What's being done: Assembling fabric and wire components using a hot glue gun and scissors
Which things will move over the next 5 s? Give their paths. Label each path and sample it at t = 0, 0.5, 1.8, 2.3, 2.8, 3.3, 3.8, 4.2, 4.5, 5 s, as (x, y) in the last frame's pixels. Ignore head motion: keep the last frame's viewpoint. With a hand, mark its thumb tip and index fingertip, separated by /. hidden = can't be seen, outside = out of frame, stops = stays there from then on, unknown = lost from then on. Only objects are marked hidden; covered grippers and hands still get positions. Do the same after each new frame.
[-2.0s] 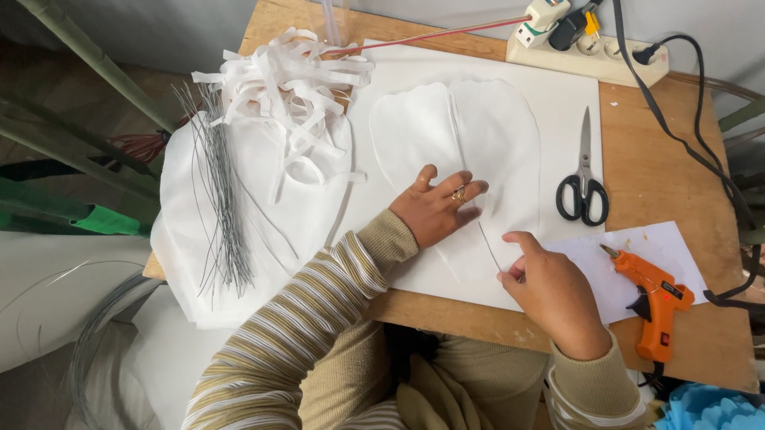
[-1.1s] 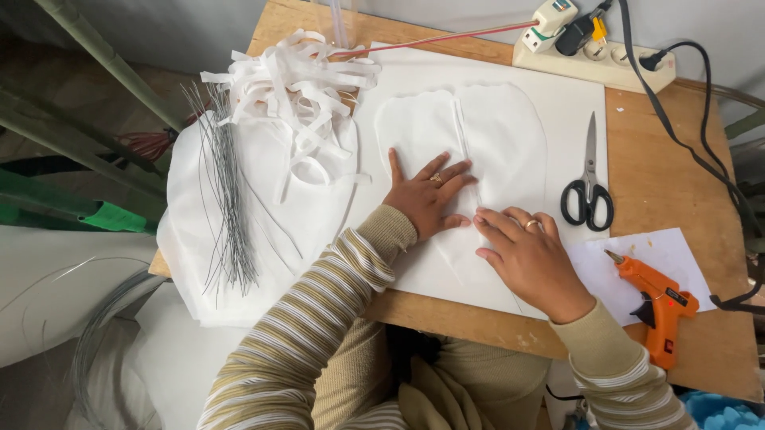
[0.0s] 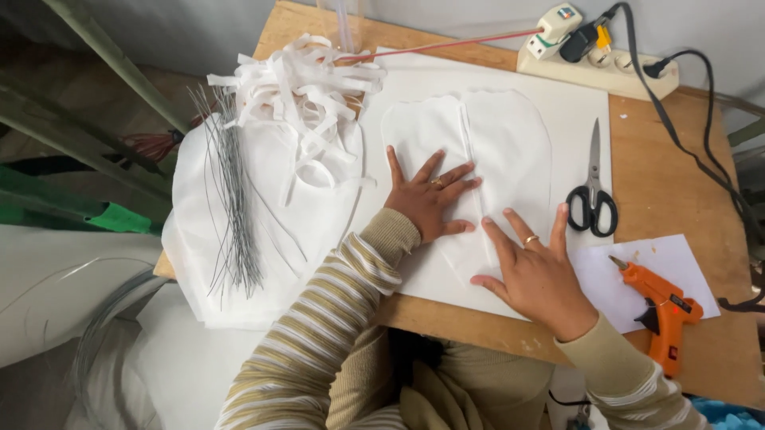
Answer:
orange hot glue gun: (665, 300) (665, 300) (665, 300) (665, 300) (665, 300) (665, 300) (662, 300) (673, 301) (634, 301) (569, 258)
thin metal wire: hidden hidden (492, 280) (497, 287) (489, 279) (485, 245) stops
white fabric strip: (473, 168) (476, 168) (480, 183) (478, 187) (478, 188) (480, 186) (480, 180) (480, 176) (480, 167) (477, 166)
left hand: (476, 228)/(472, 184) (478, 220)/(474, 177) (499, 236)/(485, 165) (498, 246)/(480, 157) (484, 176)/(473, 135) (487, 182)/(485, 108) (486, 272)/(482, 248) (488, 222)/(485, 220) (476, 198)/(476, 195) (478, 198)/(474, 197)
right hand: (473, 282)/(487, 222) (475, 269)/(480, 226) (500, 305)/(486, 301) (545, 336)/(537, 316) (494, 339)/(493, 310) (515, 340)/(512, 313) (641, 327)/(686, 331) (667, 334)/(682, 341) (638, 339)/(644, 321) (554, 296)/(553, 257)

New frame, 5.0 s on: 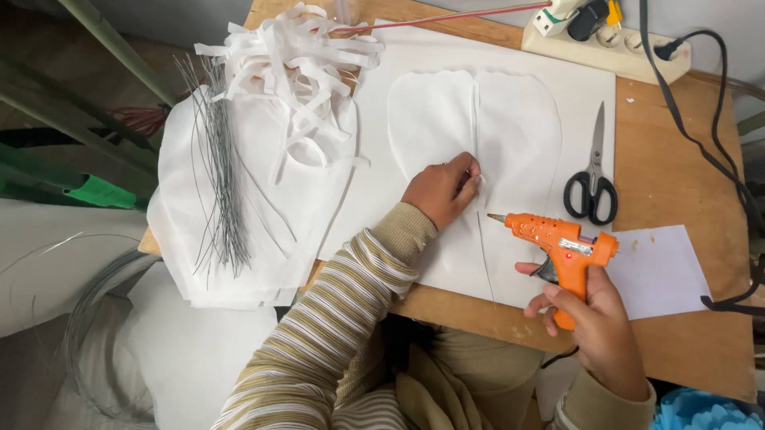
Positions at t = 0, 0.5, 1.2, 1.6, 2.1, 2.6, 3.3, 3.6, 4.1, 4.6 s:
orange hot glue gun: (567, 245) (542, 237) (541, 239) (540, 240) (540, 239) (544, 244) (544, 247) (534, 238) (543, 252) (542, 255)
right hand: (549, 283)/(549, 244) (529, 271)/(520, 268) (528, 273)/(521, 267) (526, 274)/(524, 273) (527, 273)/(525, 271) (531, 279)/(526, 280) (532, 284)/(526, 283) (526, 273)/(519, 272) (534, 288)/(527, 286) (534, 288)/(528, 288)

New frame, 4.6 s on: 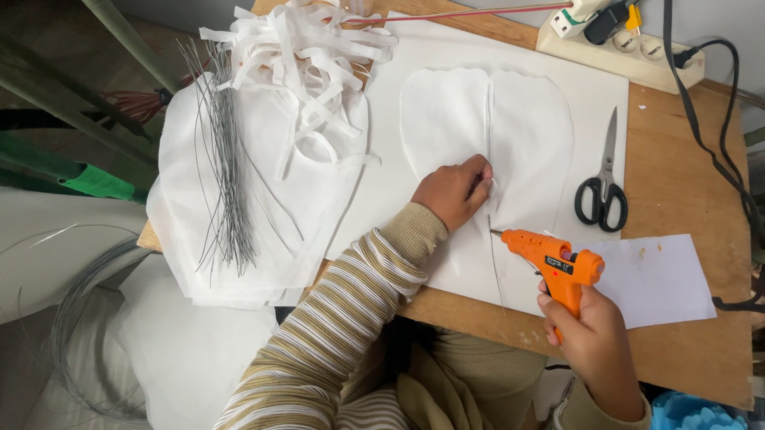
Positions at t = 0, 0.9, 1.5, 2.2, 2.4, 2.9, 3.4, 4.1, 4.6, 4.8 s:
orange hot glue gun: (557, 263) (559, 271) (559, 274) (595, 264) (648, 286) (675, 307) stops
left hand: (487, 184)/(481, 184) (487, 184)/(482, 184) (487, 183)/(482, 183) (486, 184)/(484, 184) (485, 186)/(486, 185) (467, 186)/(485, 184) (477, 193)/(489, 177) (480, 197)/(488, 198) (487, 199)/(488, 199) (489, 201)/(488, 198)
right hand: (546, 295)/(539, 295) (550, 310)/(542, 307) (550, 312)/(543, 317) (572, 300)/(580, 294) (627, 315)/(626, 307) (670, 327)/(687, 351) (512, 221)/(508, 202) (500, 238)/(495, 232) (494, 253)/(492, 251) (488, 263)/(488, 259)

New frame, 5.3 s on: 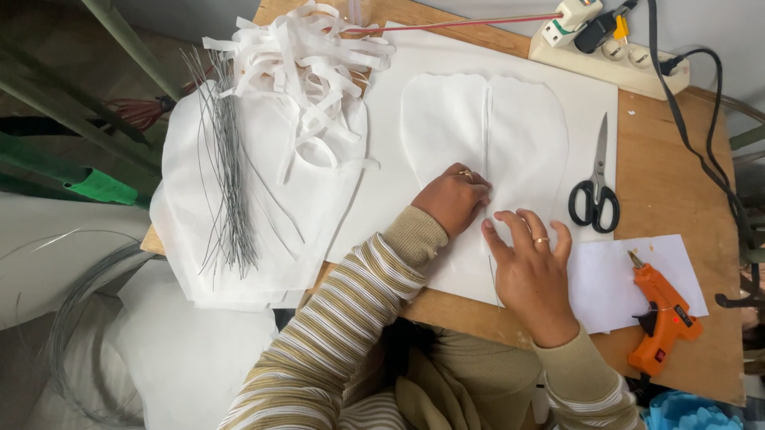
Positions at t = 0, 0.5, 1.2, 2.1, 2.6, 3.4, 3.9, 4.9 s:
orange hot glue gun: (667, 305) (667, 305) (667, 305) (667, 305) (667, 305) (664, 301) (665, 307) (564, 295)
left hand: (483, 204)/(484, 202) (483, 205)/(484, 203) (485, 204)/(485, 201) (493, 251)/(484, 198) (486, 276)/(484, 207) (482, 264)/(486, 241) (488, 239)/(489, 240) (486, 238)/(489, 239)
right hand: (511, 250)/(487, 228) (524, 262)/(492, 238) (506, 261)/(495, 242) (551, 293)/(527, 260) (515, 276)/(494, 238) (646, 324)/(676, 339) (640, 339)/(671, 356) (550, 318)/(536, 317)

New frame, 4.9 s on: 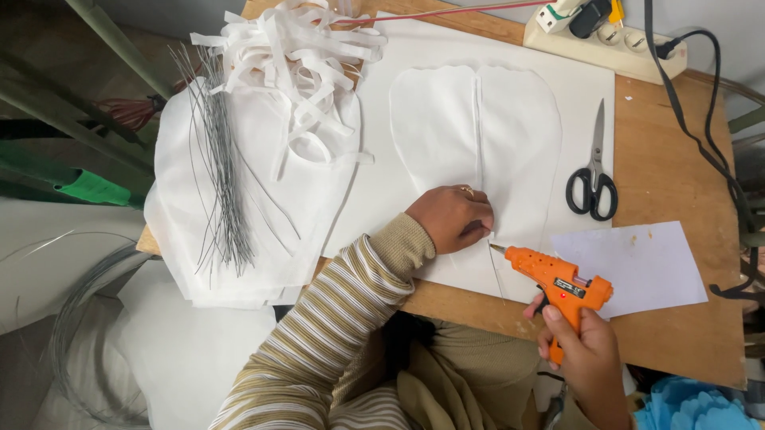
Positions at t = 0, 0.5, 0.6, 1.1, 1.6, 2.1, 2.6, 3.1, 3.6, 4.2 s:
orange hot glue gun: (562, 284) (555, 279) (556, 279) (560, 283) (559, 285) (560, 293) (564, 296) (633, 292) (660, 288) (652, 284)
left hand: (483, 229)/(486, 230) (482, 229)/(485, 231) (482, 227)/(484, 232) (483, 229)/(484, 231) (482, 228)/(484, 232) (484, 229)/(483, 232) (483, 229)/(483, 232) (485, 224)/(492, 217) (484, 245)/(492, 218) (476, 233)/(484, 236)
right hand: (549, 308)/(534, 307) (542, 300)/(530, 308) (541, 300)/(528, 309) (547, 305)/(534, 317) (544, 306)/(536, 329) (545, 314)/(543, 344) (547, 317)/(549, 356) (618, 319)/(623, 309) (650, 303)/(639, 347) (622, 313)/(595, 278)

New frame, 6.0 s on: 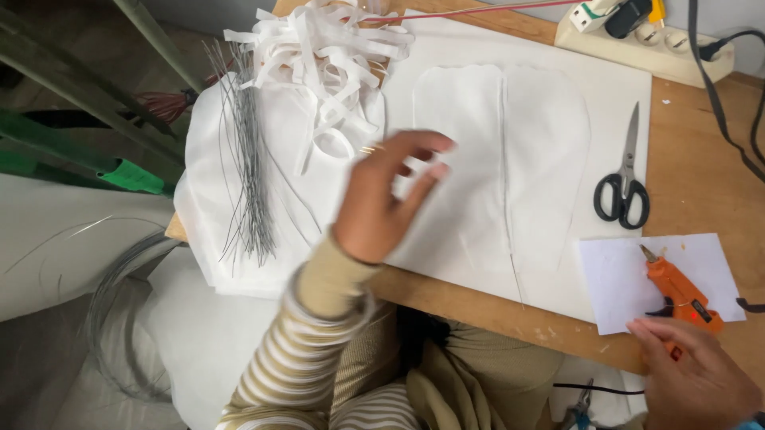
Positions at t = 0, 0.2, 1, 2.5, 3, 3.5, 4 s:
white fabric strip: hidden hidden hidden (370, 180) (447, 282) (444, 307) (436, 310)
left hand: (440, 170)/(447, 151) (273, 152)/(291, 140) (234, 225)/(256, 207) (377, 244)/(383, 213) (438, 407)/(455, 379) (433, 324)/(437, 306) (440, 316)/(449, 279)
right hand: (644, 322)/(643, 324) (706, 366)/(688, 344) (686, 378)/(676, 370) (661, 376)/(660, 375) (469, 328)/(427, 310) (454, 351)/(422, 348) (618, 212)/(637, 203)

